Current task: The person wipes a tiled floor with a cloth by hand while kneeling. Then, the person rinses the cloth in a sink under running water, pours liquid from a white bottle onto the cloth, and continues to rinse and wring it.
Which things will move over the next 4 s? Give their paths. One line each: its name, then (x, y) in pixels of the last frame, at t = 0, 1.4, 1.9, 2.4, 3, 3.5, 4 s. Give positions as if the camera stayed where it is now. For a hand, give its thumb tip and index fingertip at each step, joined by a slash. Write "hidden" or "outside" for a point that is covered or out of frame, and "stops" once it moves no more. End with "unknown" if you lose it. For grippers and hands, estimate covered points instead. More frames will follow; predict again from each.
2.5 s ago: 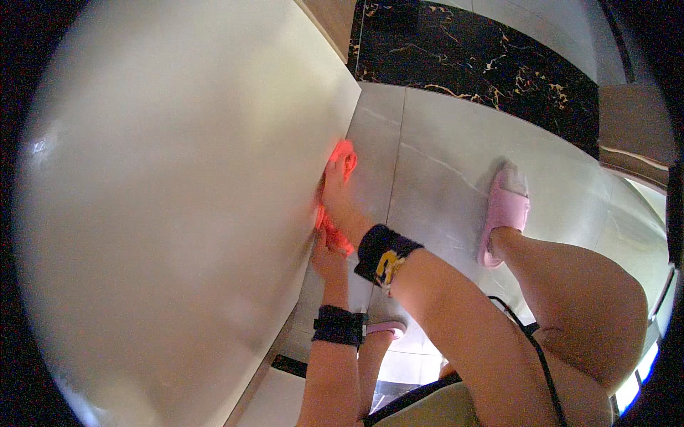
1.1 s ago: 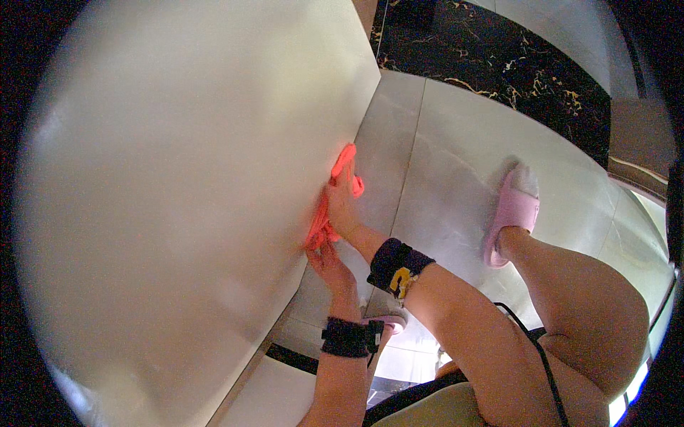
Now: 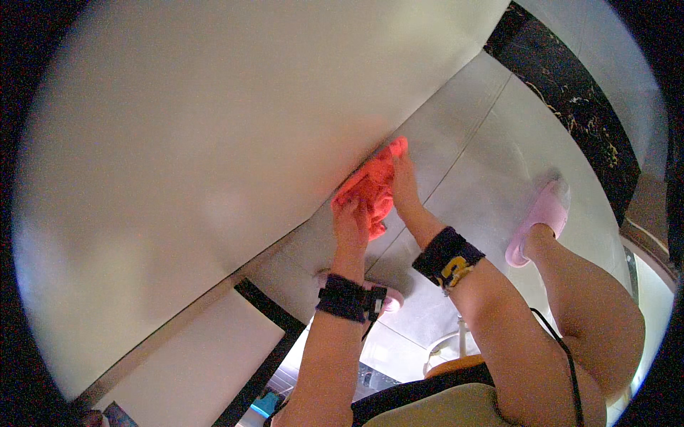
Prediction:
coral pink cleaning cloth: (371, 186) (447, 202) (408, 198) (440, 146) (438, 184) (486, 121) (511, 140)
left hand: (355, 200)/(344, 182) (437, 230)/(437, 212) (386, 198)/(359, 191) (448, 146)/(439, 128) (440, 211)/(431, 197) (508, 142)/(500, 124) (451, 236)/(451, 211)
right hand: (389, 152)/(385, 150) (485, 180)/(475, 167) (454, 201)/(455, 174) (462, 189)/(457, 165) (448, 226)/(451, 200) (493, 154)/(498, 135) (495, 195)/(507, 172)

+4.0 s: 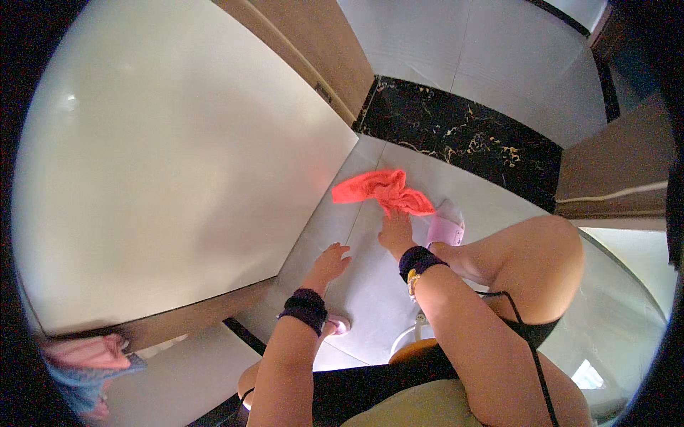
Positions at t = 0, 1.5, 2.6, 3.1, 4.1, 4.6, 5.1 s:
coral pink cleaning cloth: (385, 190) (389, 177) (399, 135) (397, 131) (402, 106) (509, 95) (430, 139)
left hand: (348, 260)/(347, 246) (383, 182)/(377, 161) (396, 135)/(389, 115) (396, 133)/(389, 114) (400, 113)/(394, 88) (509, 102)/(504, 87) (427, 143)/(429, 118)
right hand: (381, 229)/(388, 212) (394, 204)/(393, 181) (402, 166)/(403, 139) (398, 167)/(402, 138) (390, 136)/(404, 108) (495, 117)/(514, 100) (419, 174)/(429, 149)

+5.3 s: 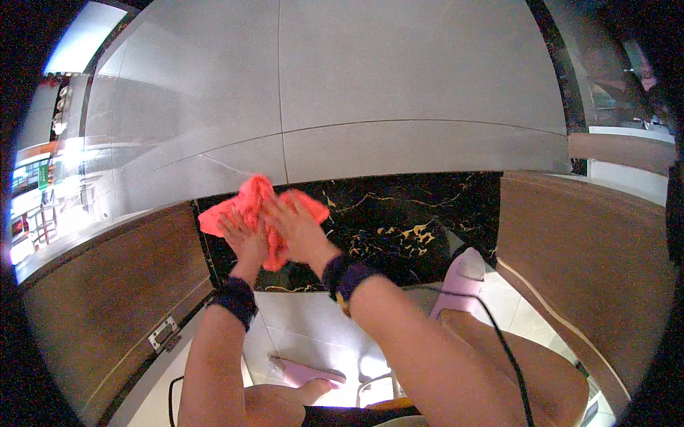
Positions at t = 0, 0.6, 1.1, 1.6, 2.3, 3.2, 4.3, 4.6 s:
coral pink cleaning cloth: (260, 213) (417, 171) (318, 294) (270, 240) (335, 327) (311, 294) (407, 247) (353, 220)
left hand: (263, 221)/(231, 208) (423, 186)/(410, 153) (327, 310)/(310, 290) (270, 243)/(241, 222) (353, 329)/(319, 334) (329, 318)/(302, 314) (392, 287)/(398, 264) (341, 281)/(329, 257)
right hand: (280, 252)/(265, 214) (406, 220)/(435, 179) (328, 331)/(329, 301) (299, 258)/(277, 232) (359, 332)/(335, 330) (325, 323)/(314, 309) (414, 254)/(437, 238) (350, 250)/(361, 214)

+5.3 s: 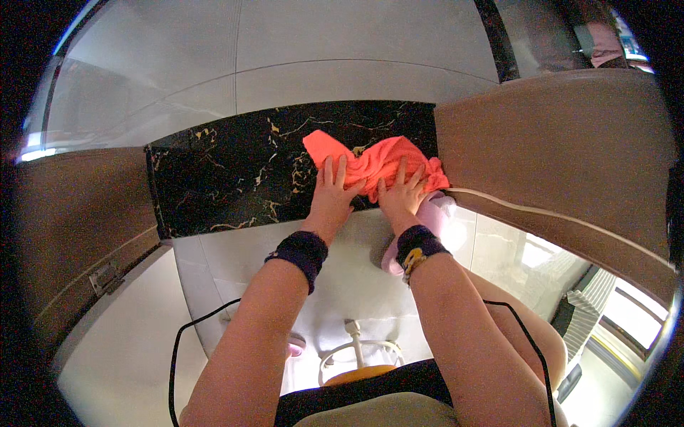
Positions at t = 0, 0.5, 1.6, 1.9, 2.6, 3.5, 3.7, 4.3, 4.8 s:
coral pink cleaning cloth: (376, 167) (283, 255) (289, 266) (312, 284) (242, 220) (314, 68) (373, 91) (212, 96) (243, 217)
left hand: (350, 205)/(363, 178) (271, 276)/(275, 261) (285, 288)/(268, 274) (319, 304)/(305, 289) (251, 237)/(223, 221) (314, 89)/(297, 68) (370, 105)/(365, 81) (211, 118)/(192, 102) (257, 234)/(228, 223)
right hand: (379, 177)/(404, 156) (288, 276)/(292, 252) (307, 291)/(296, 264) (325, 312)/(320, 290) (254, 248)/(243, 218) (318, 96)/(325, 64) (361, 122)/(382, 94) (215, 123)/(221, 87) (267, 251)/(251, 224)

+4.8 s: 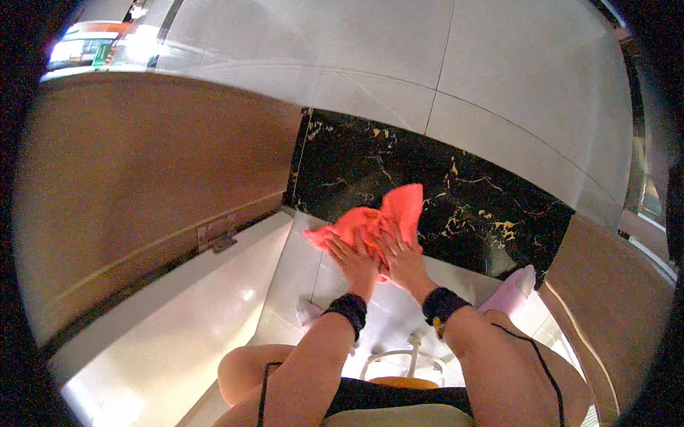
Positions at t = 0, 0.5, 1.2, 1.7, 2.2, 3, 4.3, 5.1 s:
coral pink cleaning cloth: (370, 226) (358, 183) (359, 283) (375, 294) (319, 221) (357, 273) (376, 293) (379, 217)
left hand: (374, 245)/(354, 225) (357, 206)/(345, 177) (320, 286)/(296, 280) (344, 298)/(334, 292) (318, 238)/(308, 222) (364, 292)/(352, 276) (361, 295)/(366, 285) (383, 236)/(375, 218)
right hand: (377, 266)/(376, 237) (356, 219)/(364, 187) (381, 310)/(366, 287) (393, 297)/(384, 290) (340, 225)/(323, 207) (381, 282)/(365, 271) (389, 301)/(369, 297) (389, 230)/(376, 216)

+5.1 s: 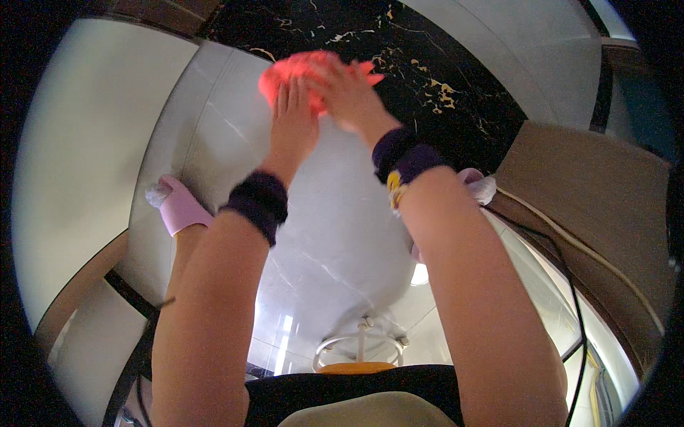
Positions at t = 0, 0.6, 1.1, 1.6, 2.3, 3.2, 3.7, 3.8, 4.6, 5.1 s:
coral pink cleaning cloth: (312, 79) (376, 178) (319, 246) (319, 246) (272, 94) (324, 163) (435, 74) (461, 80) (485, 118) (489, 110)
left hand: (315, 110)/(306, 79) (361, 211)/(372, 181) (320, 274)/(321, 251) (330, 275)/(330, 250) (286, 125)/(289, 95) (325, 184)/(320, 153) (429, 89)/(432, 77) (455, 92)/(455, 85) (469, 141)/(471, 133) (486, 141)/(487, 134)
right hand: (324, 102)/(308, 77) (367, 208)/(376, 180) (339, 269)/(335, 238) (340, 278)/(334, 248) (300, 121)/(303, 91) (329, 202)/(331, 175) (422, 96)/(442, 72) (447, 99)/(467, 76) (476, 126)/(507, 120) (487, 127)/(510, 114)

